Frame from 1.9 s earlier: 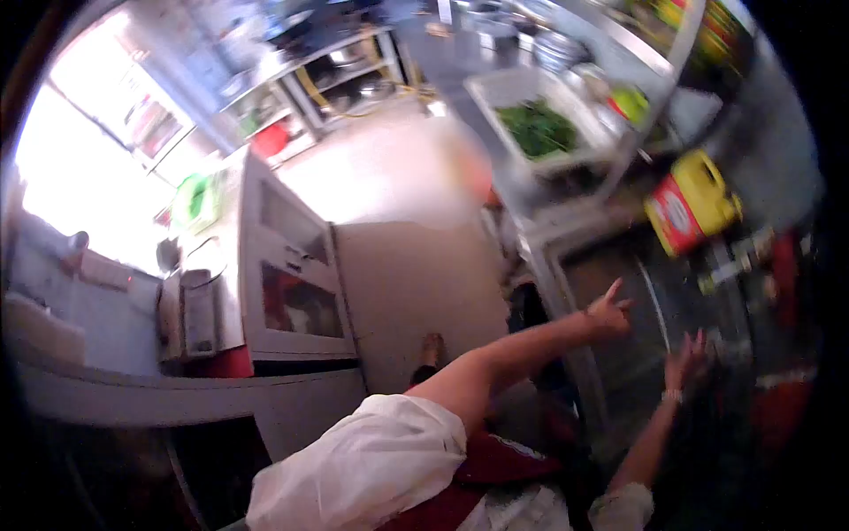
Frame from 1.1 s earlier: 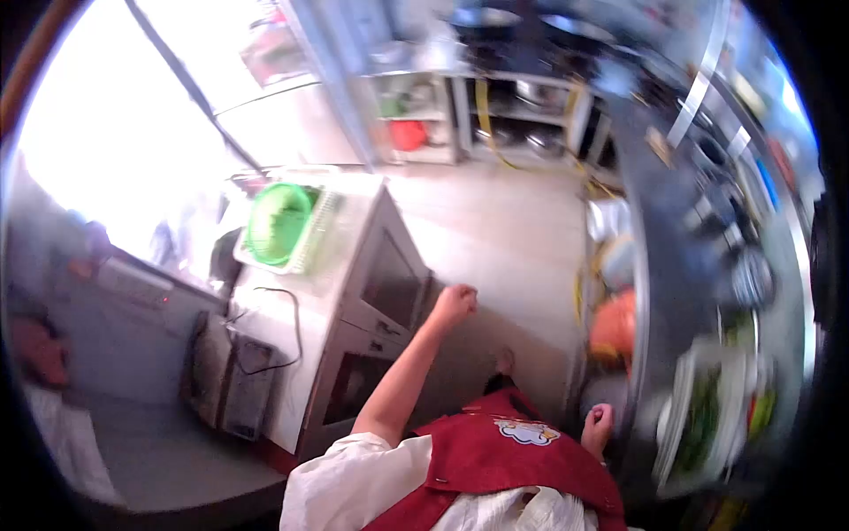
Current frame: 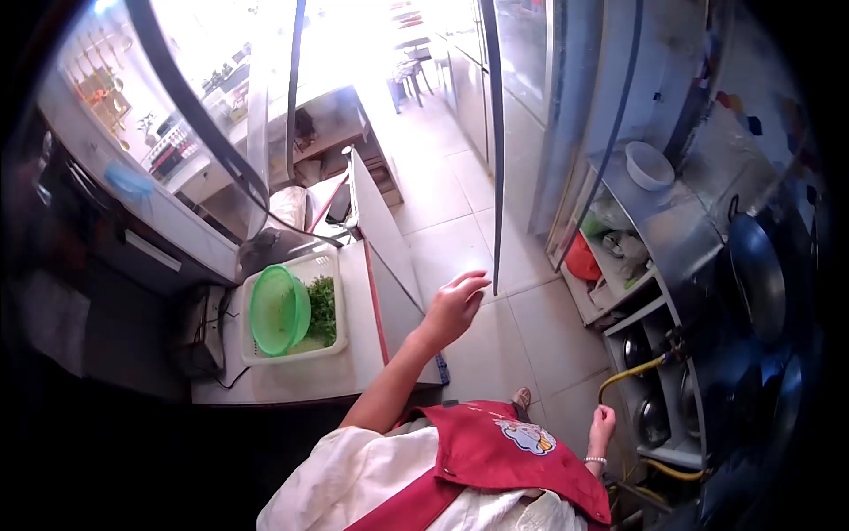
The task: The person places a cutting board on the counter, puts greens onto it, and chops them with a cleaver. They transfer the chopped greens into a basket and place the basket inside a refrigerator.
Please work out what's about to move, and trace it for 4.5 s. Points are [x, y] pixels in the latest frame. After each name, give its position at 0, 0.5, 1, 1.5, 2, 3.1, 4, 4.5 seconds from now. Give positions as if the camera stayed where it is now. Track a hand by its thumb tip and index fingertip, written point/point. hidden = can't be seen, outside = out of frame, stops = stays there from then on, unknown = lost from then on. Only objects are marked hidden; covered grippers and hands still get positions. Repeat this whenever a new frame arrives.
clear plastic door curtain with dark edge: [524, 159] [519, 62] [529, 32] [561, 118] [496, 165] hidden hidden hidden
left hand: [481, 295]/[486, 284] [406, 212]/[407, 204] [375, 143]/[377, 137] [356, 117]/[357, 112] [371, 152]/[365, 145] [548, 476]/[541, 491] unknown
right hand: [598, 409]/[599, 409] [501, 176]/[500, 157] [489, 88]/[495, 80] [493, 146]/[492, 144] [513, 182]/[514, 182] [220, 438]/[152, 472] unknown

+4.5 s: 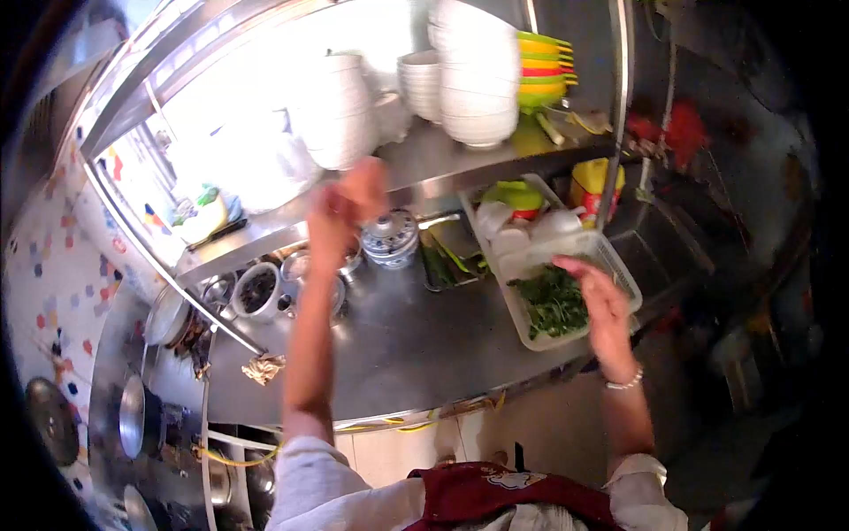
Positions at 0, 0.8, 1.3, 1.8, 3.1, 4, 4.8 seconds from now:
pink cloth: [361, 190] [351, 287] [284, 254] [301, 270] hidden hidden hidden
left hand: [344, 199]/[348, 203] [372, 290]/[378, 260] [322, 285]/[315, 260] [337, 298]/[316, 267] [632, 369]/[632, 370] [771, 267]/[770, 269] [791, 241]/[787, 235]
right hand: [582, 280]/[569, 263] [399, 280]/[402, 262] [333, 251]/[330, 225] [317, 257]/[312, 248] [600, 451]/[600, 445] [729, 383]/[730, 374] [772, 337]/[770, 337]

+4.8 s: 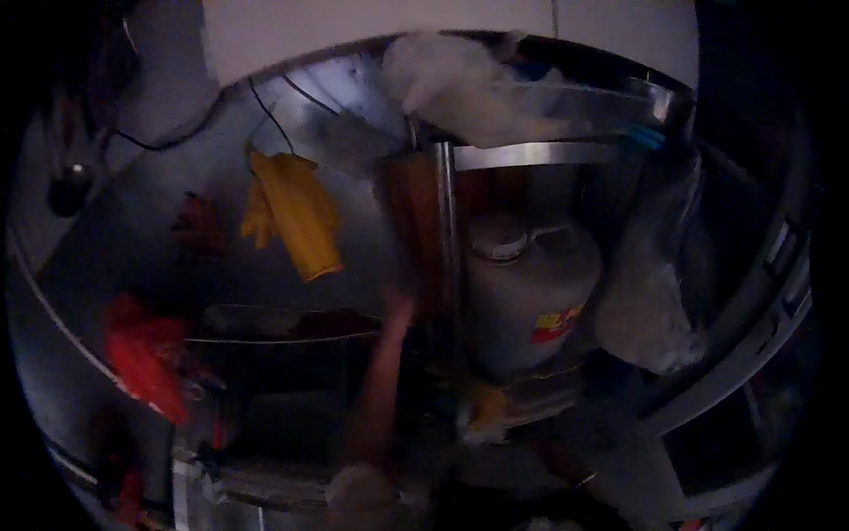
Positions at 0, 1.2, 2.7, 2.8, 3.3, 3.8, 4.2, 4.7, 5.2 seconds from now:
wooden cutting board: [414, 226] [389, 267] hidden hidden hidden hidden hidden hidden hidden
left hand: [417, 277]/[397, 267] [369, 277]/[354, 273] unknown
right hand: [538, 449]/[533, 442] [521, 427]/[512, 419] unknown

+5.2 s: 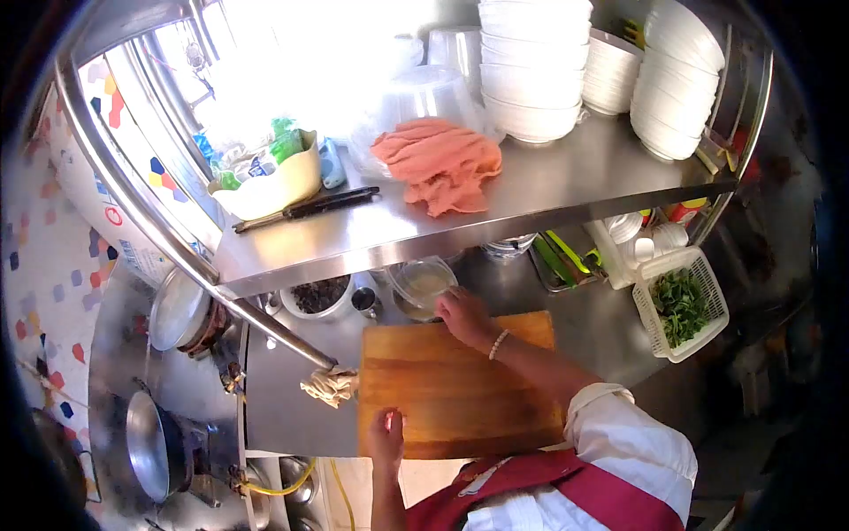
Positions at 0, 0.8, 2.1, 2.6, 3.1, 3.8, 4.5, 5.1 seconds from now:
clear round plastic lid: [422, 279] [543, 305] hidden hidden hidden hidden hidden hidden
bunch of leafy green herbs: hidden hidden hidden hidden hidden hidden outside [504, 462]
left hand: [397, 412]/[397, 410] [525, 371]/[544, 353] [318, 31]/[313, 31] [701, 440]/[707, 431] [670, 523]/[674, 522] unknown
right hand: [441, 307]/[444, 304] [602, 363]/[599, 357] [658, 461]/[648, 464] outside unknown

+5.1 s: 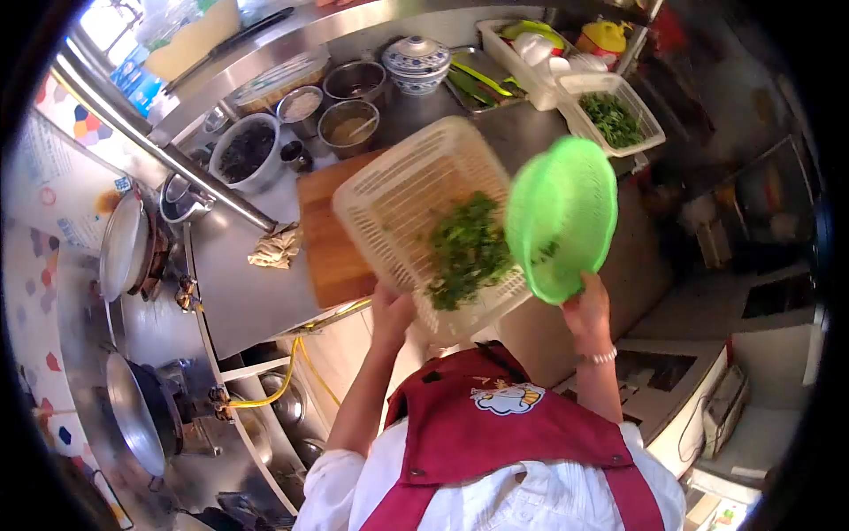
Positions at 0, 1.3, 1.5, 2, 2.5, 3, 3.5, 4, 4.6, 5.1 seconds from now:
green plastic colander: [562, 219] [341, 104] stops
white rectangular plastic basket: [435, 226] [380, 189] [417, 165] [444, 169] [475, 135] [419, 169] [415, 205] [421, 213] [421, 213] [447, 194]
bunch of leafy green herbs: [468, 250] [412, 181] [446, 169] [492, 174] [477, 149] [451, 169] [441, 183] stops
left hand: [410, 294]/[408, 280] [385, 249]/[365, 237] [408, 224]/[405, 218] [470, 168]/[480, 138] [469, 144]/[464, 126] [394, 184]/[386, 173] [348, 234]/[349, 230] [366, 237]/[369, 231] [361, 259]/[365, 250] [412, 216]/[405, 208]
right hand: [581, 270]/[570, 257] [468, 187]/[460, 177] [496, 175]/[492, 169] [536, 161]/[530, 161] [555, 145]/[546, 136] [504, 168]/[511, 131] [496, 185]/[495, 161] [497, 205]/[494, 175] [505, 186]/[496, 165] [550, 184]/[551, 153]

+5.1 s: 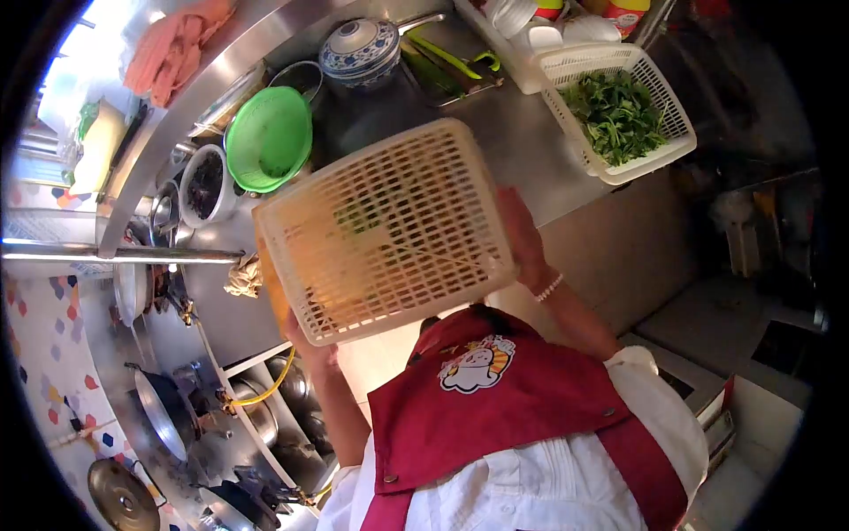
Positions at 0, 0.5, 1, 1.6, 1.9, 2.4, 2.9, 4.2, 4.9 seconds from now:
white rectangular plastic basket: [385, 232] [515, 199] [511, 198] [492, 152] [492, 155] [497, 154] [499, 155] [514, 182] [511, 180]
bunch of leafy green herbs: [378, 219] [378, 219] [378, 219] [405, 217] [387, 224] [384, 227] [389, 230] [399, 225] [399, 225]
steel cleaver: hidden hidden hidden hidden hidden hidden hidden [455, 40] [416, 84]
left hand: [315, 300]/[311, 287] [357, 143]/[356, 135] [406, 120]/[410, 116] [371, 213]/[371, 200] [345, 243]/[345, 221] [385, 200]/[395, 191] [355, 234]/[366, 215] [499, 64]/[491, 59] [386, 138]/[381, 125]
right hand: [494, 242]/[500, 199] [557, 298]/[562, 283] [548, 288]/[553, 274] [547, 200]/[544, 216] [546, 204]/[540, 215] [565, 206]/[559, 213] [557, 220]/[551, 218] [539, 258]/[547, 248] [543, 257]/[542, 250]

